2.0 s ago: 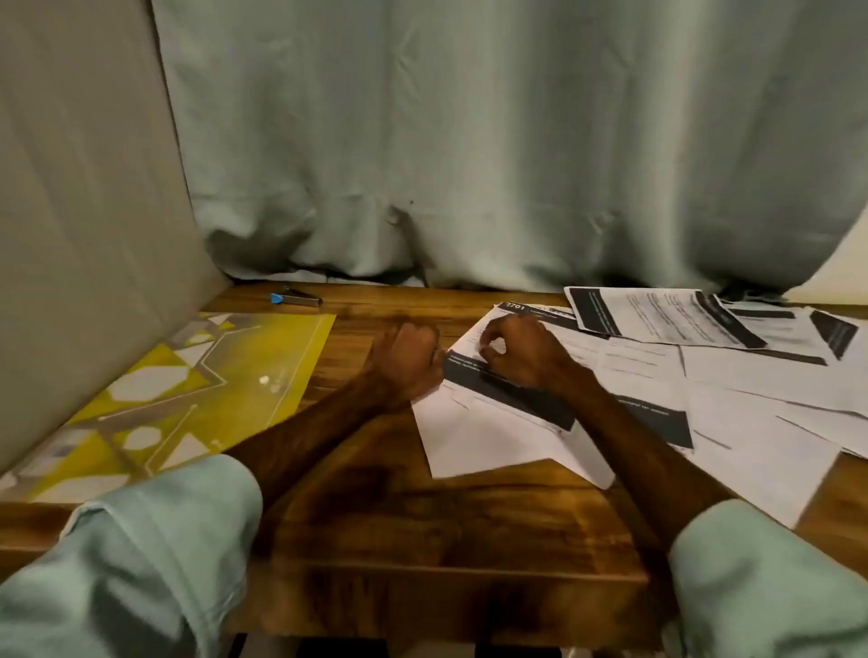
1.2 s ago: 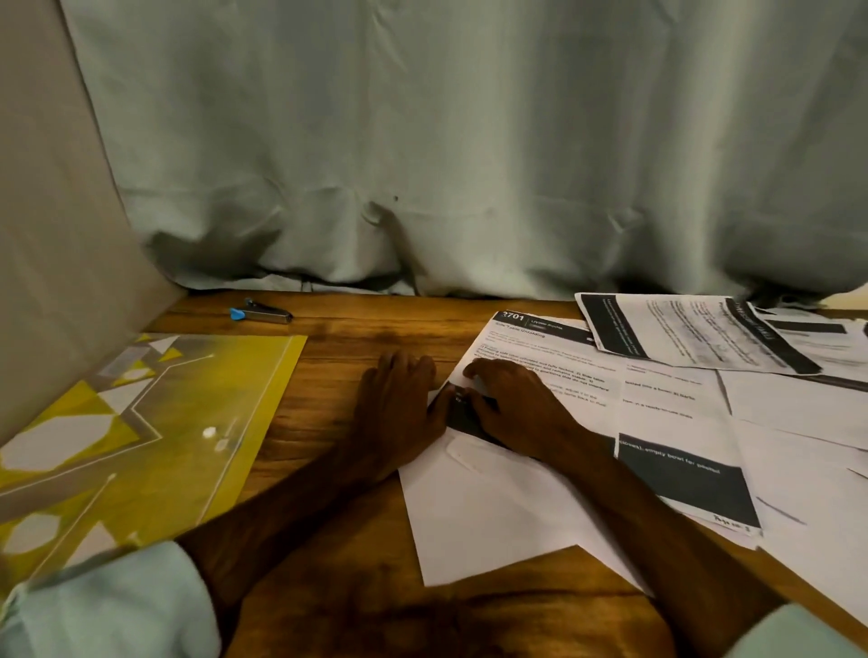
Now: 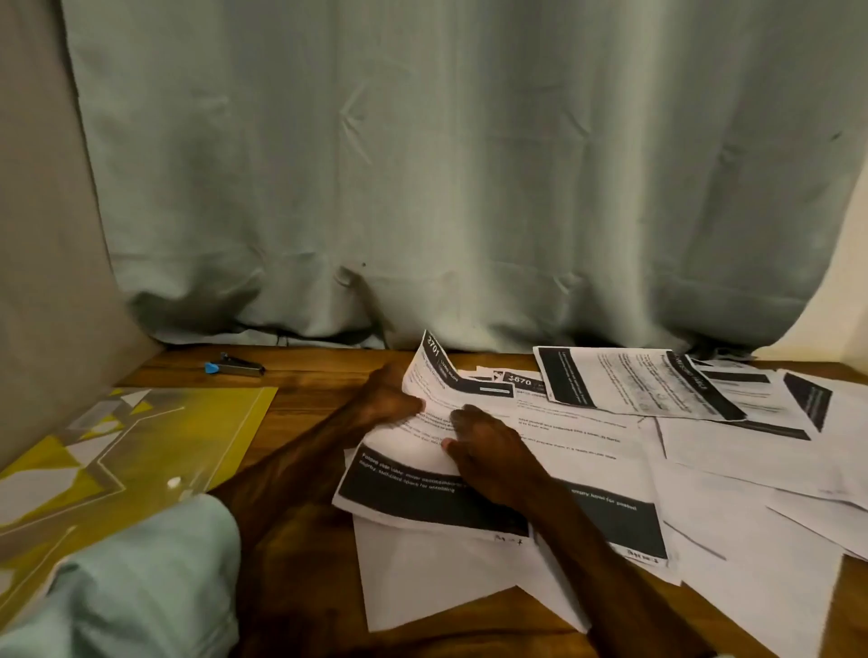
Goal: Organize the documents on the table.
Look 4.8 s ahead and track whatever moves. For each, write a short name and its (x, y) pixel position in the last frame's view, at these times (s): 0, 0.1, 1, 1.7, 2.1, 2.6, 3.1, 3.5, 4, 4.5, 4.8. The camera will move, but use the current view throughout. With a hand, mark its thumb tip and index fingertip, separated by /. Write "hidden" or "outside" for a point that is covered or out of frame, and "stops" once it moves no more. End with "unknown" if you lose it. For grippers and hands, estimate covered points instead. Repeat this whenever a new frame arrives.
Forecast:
printed sheet headed 2701 Living Room: (441, 448) (433, 437) (394, 419) (388, 417) (388, 418) (367, 440) (335, 419) (351, 413) (388, 385) (377, 388) (342, 427)
printed sheet headed 1670 Kitchen: (590, 461) (590, 461) (581, 463) (590, 468) (515, 418) (446, 423) (424, 407) (445, 399) (523, 348) (496, 360) (428, 403)
left hand: (426, 401)/(421, 381) (415, 393)/(413, 376) (364, 387)/(360, 378) (360, 385)/(357, 372) (360, 375)/(355, 369) (386, 361)/(385, 367) (361, 358)/(358, 354) (359, 355)/(370, 353) (342, 347)/(353, 349) (346, 347)/(356, 351) (351, 342)/(375, 352)
right hand: (447, 438)/(455, 408) (473, 414)/(477, 392) (473, 430)/(507, 413) (498, 429)/(508, 422) (452, 400)/(470, 379) (382, 442)/(396, 400) (502, 368)/(520, 351) (517, 376)/(511, 378) (589, 364)/(582, 368) (565, 365)/(558, 365) (497, 378)/(499, 396)

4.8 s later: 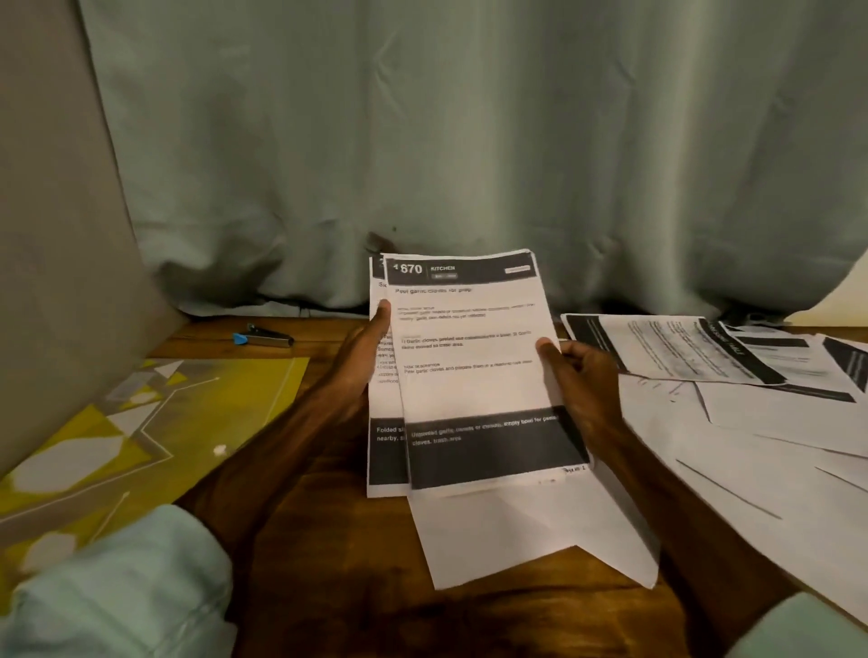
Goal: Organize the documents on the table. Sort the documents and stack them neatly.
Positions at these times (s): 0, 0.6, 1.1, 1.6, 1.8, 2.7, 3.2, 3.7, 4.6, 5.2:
printed sheet headed 2701 Living Room: (385, 393) (433, 499) (259, 556) (270, 575) stops
printed sheet headed 1670 Kitchen: (477, 366) (400, 379) (214, 443) (233, 467) (199, 450) stops
Dressing Table serum transfer sheet: (604, 516) (604, 516) (604, 516) (604, 516) (555, 527) (591, 370) (464, 327) (451, 325) (450, 324) (407, 328)
printed sheet headed 2652 Bedroom: (488, 532) (488, 532) (488, 532) (488, 532) (488, 532) (488, 532) (488, 532) (488, 532) (488, 532) (511, 494)
left hand: (390, 308)/(412, 318) (364, 337)/(365, 330) (208, 394)/(208, 367) (286, 405)/(282, 359) (408, 414)/(411, 409) (474, 330)/(473, 364) (422, 341)/(408, 318) (407, 334)/(395, 319) (403, 326)/(395, 317) (361, 316)/(354, 317)
right hand: (540, 343)/(540, 362) (455, 371)/(452, 354) (310, 424)/(323, 428) (420, 435)/(431, 434) (457, 481)/(491, 433) (566, 305)/(566, 296) (594, 317)/(545, 325) (569, 367)/(545, 352) (539, 377)/(518, 369) (497, 496)/(499, 391)

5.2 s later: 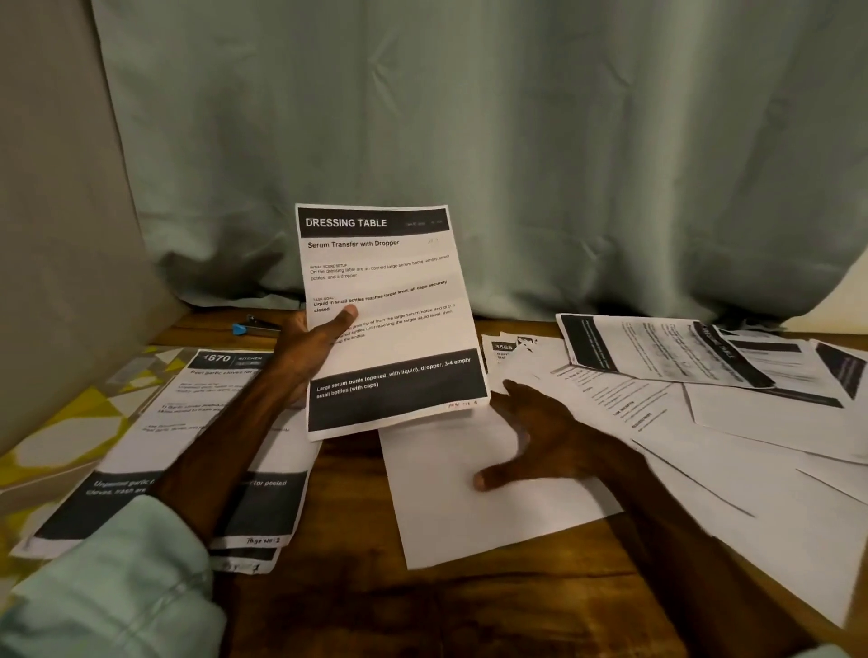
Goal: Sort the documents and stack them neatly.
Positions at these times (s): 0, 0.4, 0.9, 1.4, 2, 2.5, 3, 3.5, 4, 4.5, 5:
Dressing Table serum transfer sheet: (391, 319) (378, 312) (388, 298) (478, 400) (453, 436) (427, 356) (458, 407) (414, 354) (405, 353) (419, 358) (392, 467)
printed sheet headed 2652 Bedroom: (488, 482) (503, 447) (585, 355) (579, 418) (573, 345) (549, 378) (572, 483) (581, 366) (587, 331) (560, 347) (492, 416)
left hand: (354, 309)/(348, 310) (349, 307)/(332, 308) (359, 305)/(367, 302) (434, 357)/(443, 355) (424, 386)/(434, 368) (397, 336)/(396, 334) (425, 366)/(425, 348) (385, 335)/(390, 327) (379, 333)/(381, 327) (400, 335)/(397, 329) (444, 387)/(441, 358)
right hand: (477, 484)/(487, 386) (483, 448)/(486, 394) (580, 352)/(577, 352) (541, 337)/(514, 347) (613, 326)/(615, 313) (598, 366)/(607, 358) (545, 370)/(542, 317) (621, 323)/(618, 321) (654, 309)/(654, 302) (618, 321)/(611, 314) (517, 372)/(519, 366)

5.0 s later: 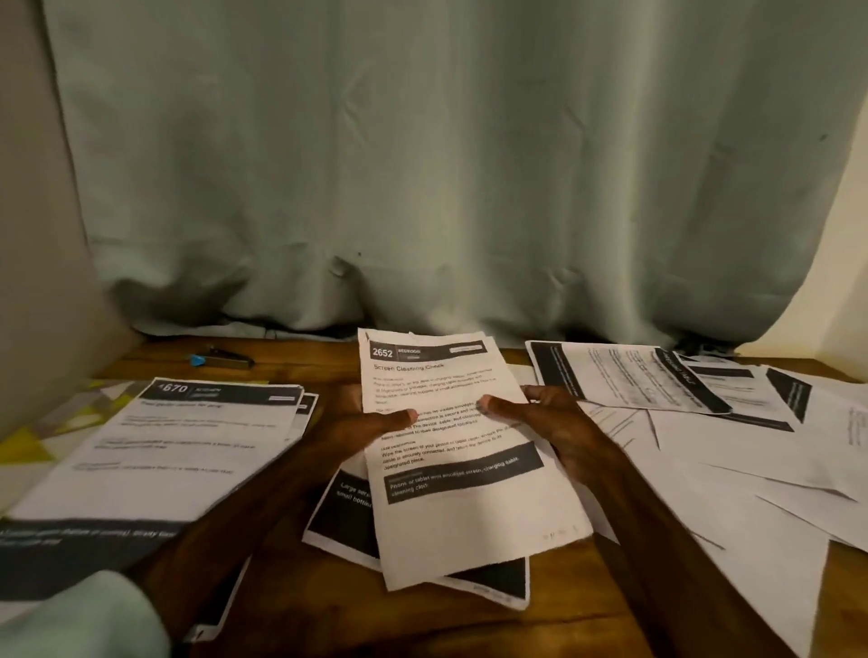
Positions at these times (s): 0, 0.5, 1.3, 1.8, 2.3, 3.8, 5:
Dressing Table serum transfer sheet: (355, 509) (340, 489) (294, 339) (355, 404) (447, 546) (443, 596) (438, 595)
printed sheet headed 2652 Bedroom: (461, 450) (460, 420) (416, 399) (489, 428) (314, 467) (376, 406) (347, 395)
left hand: (411, 421)/(409, 390) (389, 392)/(380, 376) (255, 325)/(248, 324) (327, 372)/(334, 360) (370, 428)/(376, 420) (350, 375)/(329, 352) (322, 370)/(305, 337)
right hand: (485, 404)/(488, 398) (492, 406)/(502, 401) (438, 392)/(442, 374) (466, 368)/(486, 361) (501, 439)/(492, 427) (466, 488)/(479, 457) (445, 481)/(472, 436)

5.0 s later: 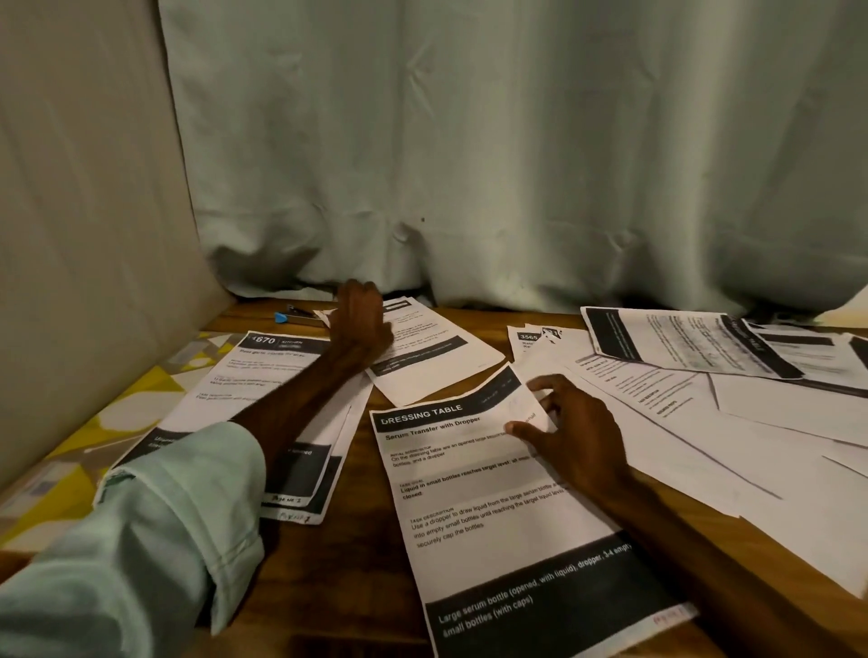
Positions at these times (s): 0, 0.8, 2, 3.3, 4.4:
Dressing Table serum transfer sheet: (502, 509) (480, 495) stops
printed sheet headed 2652 Bedroom: (414, 347) (390, 329) stops
Dressing Table skincare lotion sheet: (685, 342) (685, 342) (590, 393) (465, 324) (503, 381)
left hand: (389, 326)/(375, 296) (558, 451)/(550, 391) (499, 332)/(516, 354) (454, 328)/(450, 312) (466, 356)/(466, 334)
right hand: (505, 423)/(530, 386) (628, 402)/(647, 393) (499, 370)/(492, 361) (540, 346)/(529, 360) (588, 340)/(586, 328)

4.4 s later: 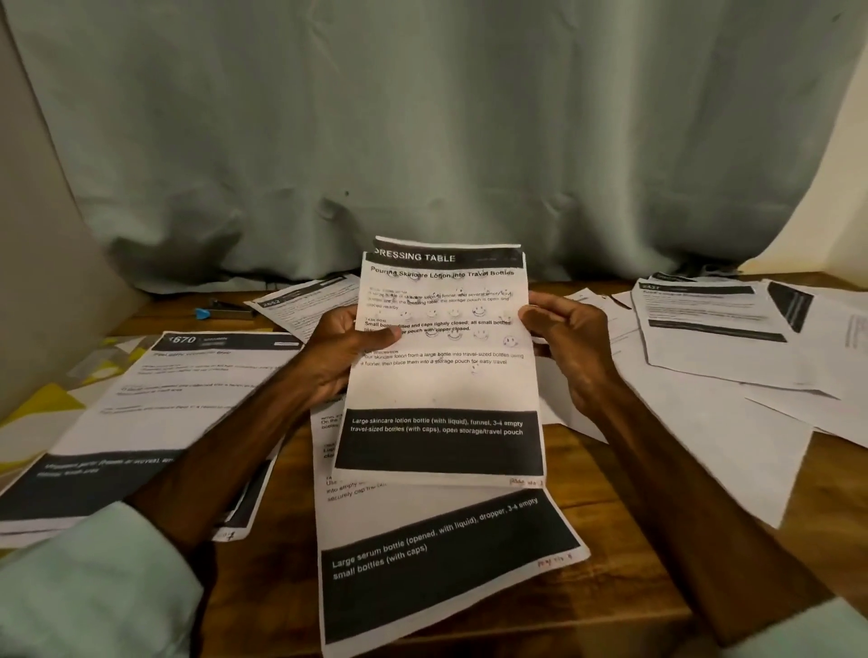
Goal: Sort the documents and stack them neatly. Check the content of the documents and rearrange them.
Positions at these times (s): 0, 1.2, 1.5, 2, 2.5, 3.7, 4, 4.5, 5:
Dressing Table skincare lotion sheet: (442, 360) (164, 264) (146, 275) (182, 401) (168, 433) stops
text sheet with pale grey header: (624, 339) (624, 339) (624, 339) (624, 339) (624, 339) (571, 332) (545, 334) (408, 317) (429, 332)
left hand: (399, 337)/(400, 314) (109, 310)/(108, 297) (99, 331)/(99, 315) (122, 393)/(125, 372) (190, 395)/(177, 347) (480, 388)/(486, 369) (476, 394)/(485, 368) (418, 313)/(435, 336) (391, 322)/(392, 320)
right hand: (522, 309)/(521, 297) (344, 319)/(332, 337) (327, 348)/(320, 356) (315, 367)/(303, 372) (328, 361)/(320, 363) (564, 348)/(576, 346) (526, 340)/(533, 326) (430, 326)/(432, 325) (445, 338)/(446, 321)

